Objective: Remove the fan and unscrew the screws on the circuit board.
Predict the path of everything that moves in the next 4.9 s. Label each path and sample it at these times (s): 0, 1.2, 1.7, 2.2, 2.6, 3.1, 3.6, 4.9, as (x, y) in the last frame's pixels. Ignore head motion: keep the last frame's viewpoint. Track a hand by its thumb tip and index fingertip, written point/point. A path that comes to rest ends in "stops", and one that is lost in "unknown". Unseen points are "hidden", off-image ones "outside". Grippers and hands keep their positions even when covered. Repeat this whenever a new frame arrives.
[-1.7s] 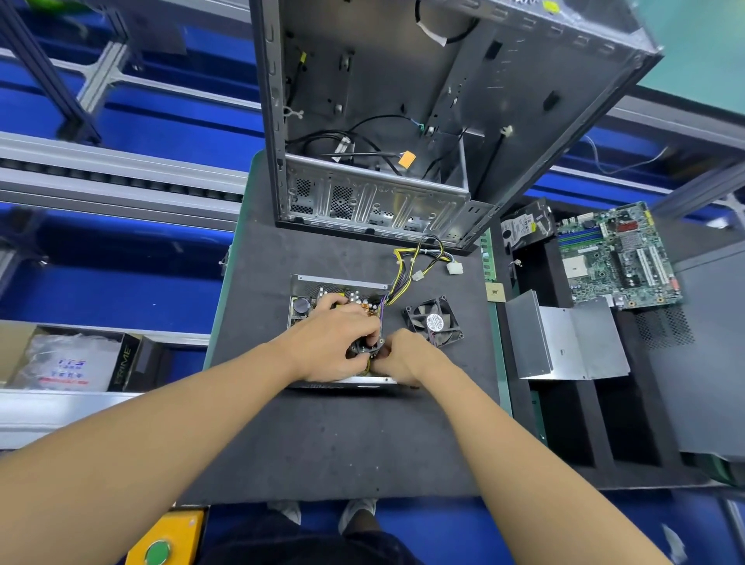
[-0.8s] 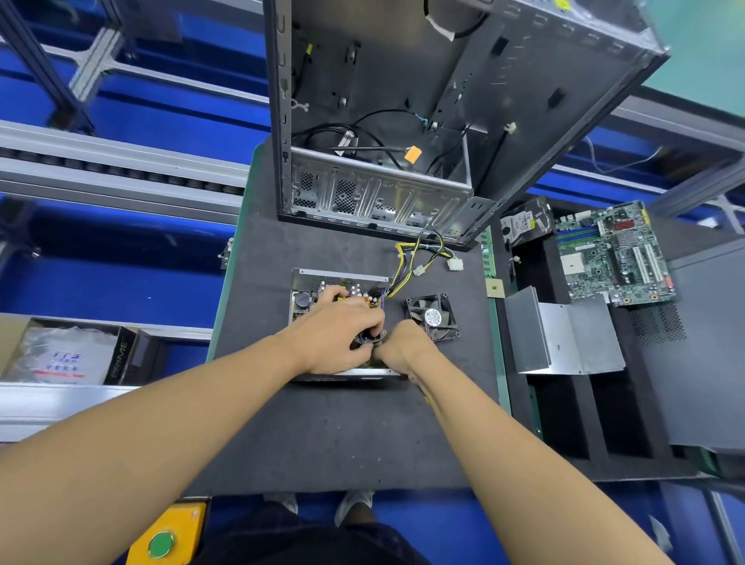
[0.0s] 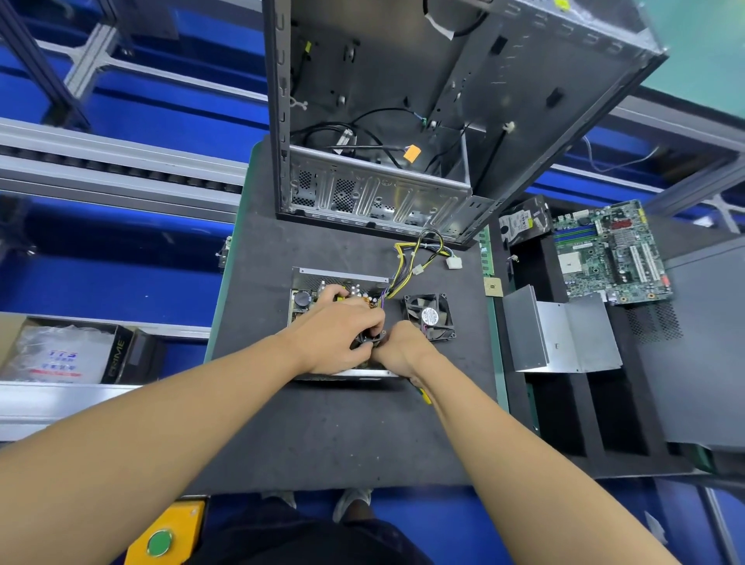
green and yellow screwdriver: (425, 395) (397, 359) (452, 371) (452, 369) (448, 371) (447, 370) (452, 373) (471, 352)
right hand: (376, 354)/(387, 354) (381, 365)/(375, 359) (378, 360)/(381, 362) (378, 357)/(376, 359) (374, 366)/(375, 367) (376, 371)/(378, 374) (378, 369)/(379, 374) (438, 340)/(436, 339)

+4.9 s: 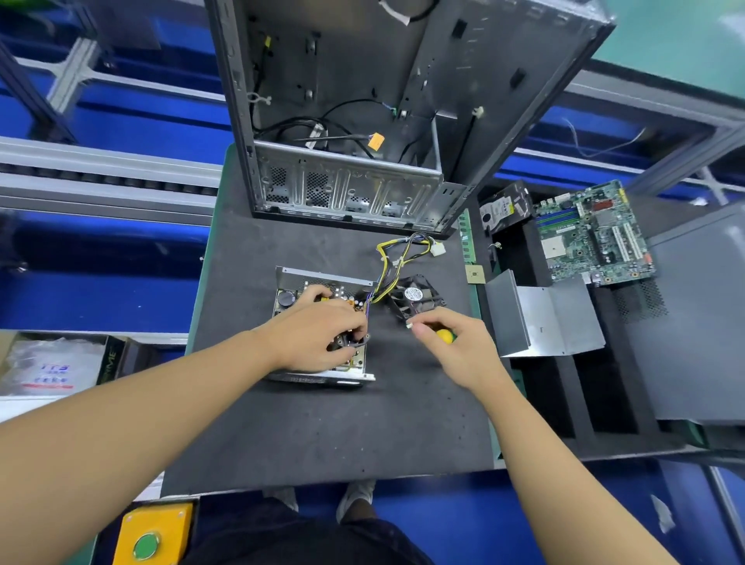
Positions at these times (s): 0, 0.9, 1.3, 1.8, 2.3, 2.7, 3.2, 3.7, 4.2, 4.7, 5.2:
black cooling fan: (416, 298) (426, 301) (448, 299) (537, 215) (534, 265) (515, 273) hidden hidden hidden hidden hidden
green and yellow screwdriver: (446, 337) (495, 333) (487, 344) (547, 292) (544, 309) (528, 317) (514, 273) (432, 351) (477, 362) (421, 313) (343, 253)
open power supply with circuit board: (322, 326) (341, 321) (341, 321) (341, 321) (341, 321) (341, 321) (341, 321) (324, 326) stops
left hand: (351, 342)/(349, 337) (420, 340)/(413, 287) (458, 320)/(427, 277) (468, 279)/(447, 244) (461, 287)/(469, 287) (442, 281)/(451, 283) (401, 251)/(414, 256) (321, 336)/(325, 327) (281, 286)/(303, 289) (283, 290)/(299, 288) (282, 287)/(281, 278)
right hand: (414, 327)/(411, 326) (502, 286)/(495, 282) (486, 289)/(488, 297) (540, 227)/(534, 238) (532, 255)/(528, 263) (519, 272)/(511, 278) (504, 209)/(515, 220) (351, 333)/(383, 336) (371, 356)/(383, 352) (381, 298)/(367, 282) (346, 221)/(346, 212)

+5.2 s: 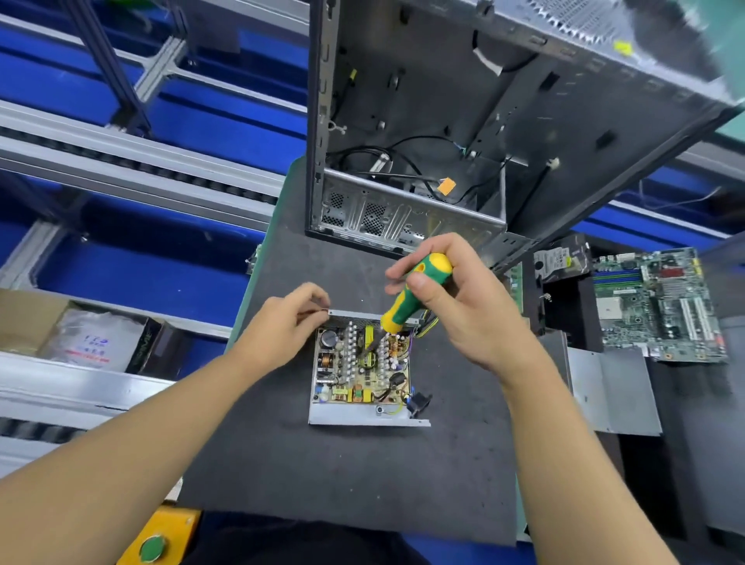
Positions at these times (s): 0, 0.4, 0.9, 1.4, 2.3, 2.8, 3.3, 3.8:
green and yellow screwdriver: (403, 305) (322, 351) (323, 355) (320, 365) (319, 386) (323, 381) (321, 393) (313, 394)
left hand: (325, 315)/(327, 307) (311, 355)/(326, 336) (306, 367)/(316, 329) (310, 397)/(310, 394) (315, 395)/(305, 397) (313, 414)/(309, 400) (309, 414)/(304, 408) (310, 411)/(311, 406)
right hand: (411, 274)/(412, 264) (304, 339)/(309, 328) (308, 365)/(308, 355) (307, 371)/(306, 362) (305, 397)/(298, 390) (311, 381)/(295, 338) (300, 417)/(306, 381) (307, 402)/(282, 368)

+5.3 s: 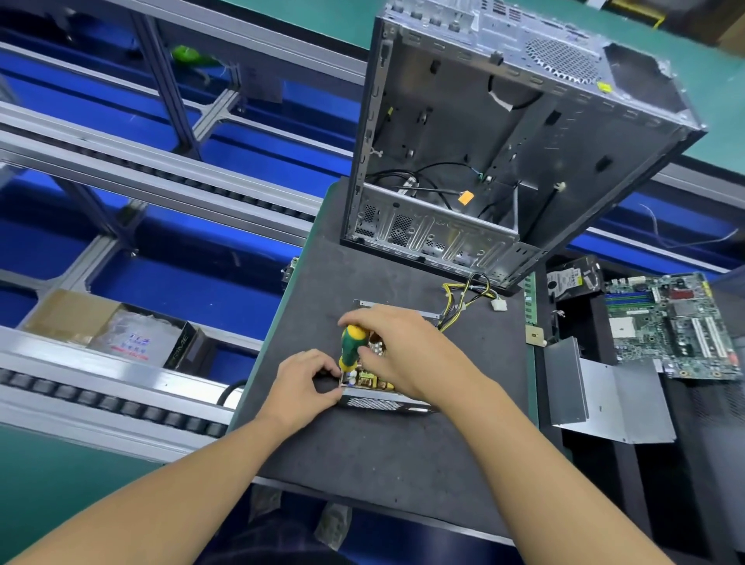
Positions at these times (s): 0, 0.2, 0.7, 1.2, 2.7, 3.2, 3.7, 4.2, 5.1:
green and yellow screwdriver: (350, 348) (358, 354) (359, 350) (356, 360) (353, 348) (355, 353) (355, 351) (355, 360) (366, 355)
left hand: (342, 390)/(339, 379) (342, 390)/(339, 379) (344, 389)/(339, 378) (344, 390)/(339, 379) (344, 389)/(337, 379) (344, 389)/(341, 380) (343, 389)/(340, 382) (344, 389)/(342, 383) (345, 372)/(343, 373)
right hand: (368, 347)/(341, 326) (376, 351)/(349, 349) (373, 351)/(348, 333) (352, 341)/(333, 321) (352, 338)/(330, 323) (379, 345)/(338, 340) (380, 350)/(344, 330) (370, 363)/(345, 359) (360, 350)/(353, 338)

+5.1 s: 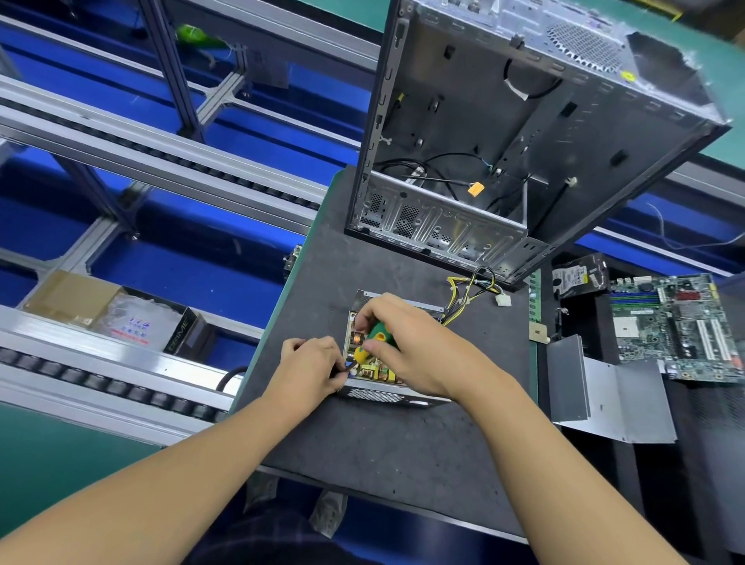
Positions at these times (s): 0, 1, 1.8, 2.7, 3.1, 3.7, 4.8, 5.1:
green and yellow screwdriver: (369, 345) (358, 353) (355, 344) (360, 344) (371, 341) (377, 338) (674, 365) outside
left hand: (347, 362)/(344, 363) (342, 373)/(342, 371) (343, 375)/(340, 368) (343, 374)/(341, 369) (344, 372)/(340, 367) (344, 361)/(340, 366) (566, 425)/(572, 431) (588, 461)/(590, 476)
right hand: (363, 340)/(357, 328) (351, 356)/(348, 350) (364, 347)/(345, 328) (367, 337)/(343, 324) (371, 327)/(358, 323) (378, 324)/(365, 317) (708, 349)/(707, 353) outside

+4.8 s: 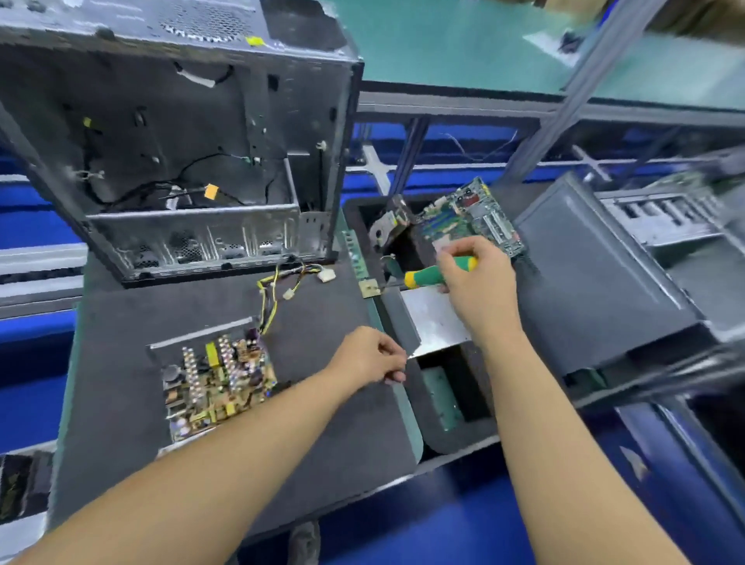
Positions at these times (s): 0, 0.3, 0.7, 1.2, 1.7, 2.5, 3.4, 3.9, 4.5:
green and yellow screwdriver: (428, 275) (504, 313) (492, 294) (299, 272) (227, 299) (126, 334) (115, 338) (117, 346) (115, 348)
open power supply with circuit board: (215, 382) (215, 382) (215, 382) (219, 388) (222, 384) (220, 391) stops
left hand: (396, 362)/(400, 365) (435, 376)/(440, 389) (430, 319)/(441, 329) (202, 313)/(225, 313) (113, 382)/(130, 373) (155, 406)/(167, 392) (157, 411)/(161, 381) stops
right hand: (442, 250)/(442, 254) (522, 297)/(521, 294) (508, 271)/(513, 269) (306, 231)/(313, 241) (225, 254)/(233, 262) (109, 327)/(122, 324) (104, 333)/(110, 328) (109, 345)/(112, 339) (106, 348)/(107, 342)

